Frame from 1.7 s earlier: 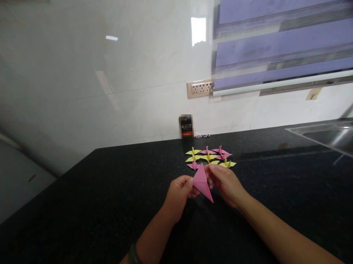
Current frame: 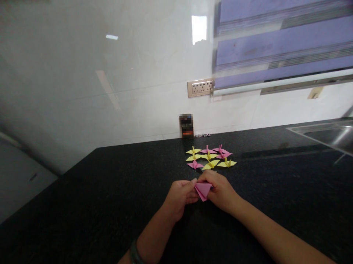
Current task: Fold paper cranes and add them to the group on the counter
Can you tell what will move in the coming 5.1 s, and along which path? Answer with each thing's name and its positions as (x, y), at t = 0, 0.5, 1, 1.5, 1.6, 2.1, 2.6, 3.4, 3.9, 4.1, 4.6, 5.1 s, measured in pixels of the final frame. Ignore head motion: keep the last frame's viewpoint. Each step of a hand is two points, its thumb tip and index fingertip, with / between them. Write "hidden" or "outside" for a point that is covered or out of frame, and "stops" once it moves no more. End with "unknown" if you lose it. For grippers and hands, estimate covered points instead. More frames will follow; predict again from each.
pink folded origami paper: (203, 190) (203, 187) (207, 185) (202, 175) (203, 175) (203, 177) (205, 179) (203, 185) (203, 184) (200, 180) (196, 175) (202, 180)
left hand: (196, 179)/(201, 188) (197, 180)/(202, 185) (204, 189)/(205, 194) (199, 181)/(201, 185) (201, 183)/(203, 187) (204, 187)/(205, 193) (204, 188)/(204, 188) (201, 185)/(200, 195) (198, 182)/(202, 196) (203, 186)/(202, 195) (198, 181)/(200, 190) (203, 187)/(204, 192)
right hand: (205, 187)/(200, 187) (202, 187)/(198, 179) (202, 180)/(200, 174) (199, 181)/(198, 177) (200, 181)/(199, 178) (200, 181)/(201, 185) (207, 171)/(207, 176) (204, 177)/(204, 181) (204, 176)/(206, 181) (203, 175)/(202, 175) (199, 182)/(203, 187) (200, 181)/(200, 181)

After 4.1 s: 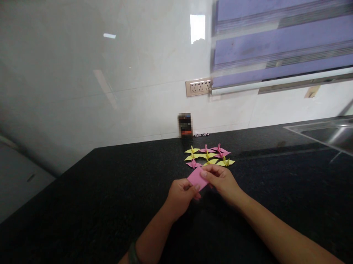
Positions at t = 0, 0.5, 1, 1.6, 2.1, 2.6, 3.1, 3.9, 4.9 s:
pink folded origami paper: (198, 179) (194, 174) (200, 179) (203, 184) (195, 180) (191, 178) (192, 179) (193, 181) (191, 185)
left hand: (201, 184)/(200, 194) (197, 180)/(199, 189) (201, 186)/(202, 191) (205, 190)/(204, 194) (193, 177)/(195, 176) (189, 174)/(191, 174) (189, 175)/(192, 174) (190, 175)/(194, 175) (188, 175)/(193, 179)
right hand: (202, 174)/(200, 173) (197, 180)/(201, 186) (198, 180)/(199, 180) (203, 174)/(205, 181) (198, 180)/(202, 183) (199, 179)/(201, 178) (200, 178)/(200, 172) (200, 180)/(194, 176) (201, 187)/(190, 183)

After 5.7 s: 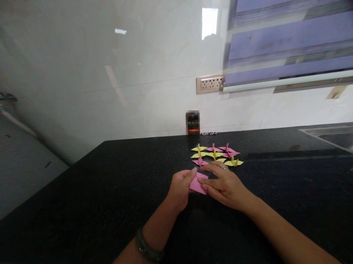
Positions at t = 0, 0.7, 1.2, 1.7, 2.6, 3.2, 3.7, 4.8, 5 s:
pink folded origami paper: (199, 183) (200, 181) (200, 183) (201, 182) (205, 184) (199, 172) (198, 172) (203, 174) (203, 175)
left hand: (198, 172)/(200, 176) (201, 175)/(199, 176) (198, 172)/(199, 179) (200, 175)/(198, 178) (205, 181)/(205, 186) (198, 173)/(200, 177) (198, 173)/(200, 177) (207, 177)/(209, 183) (206, 178)/(207, 183)
right hand: (207, 185)/(199, 183) (200, 182)/(206, 188) (201, 183)/(207, 190) (203, 180)/(206, 186) (205, 177)/(207, 184) (211, 179)/(205, 169) (210, 182)/(203, 174) (210, 173)/(209, 177) (210, 174)/(209, 178)

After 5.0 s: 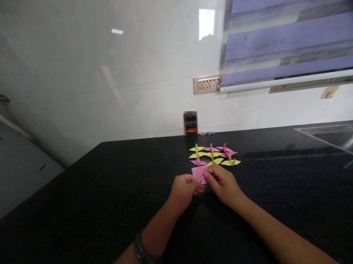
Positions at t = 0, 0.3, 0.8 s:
left hand: (203, 179)/(204, 183) (201, 177)/(202, 184) (198, 176)/(197, 181)
right hand: (207, 174)/(206, 178) (207, 175)/(204, 167) (203, 183)/(206, 188)

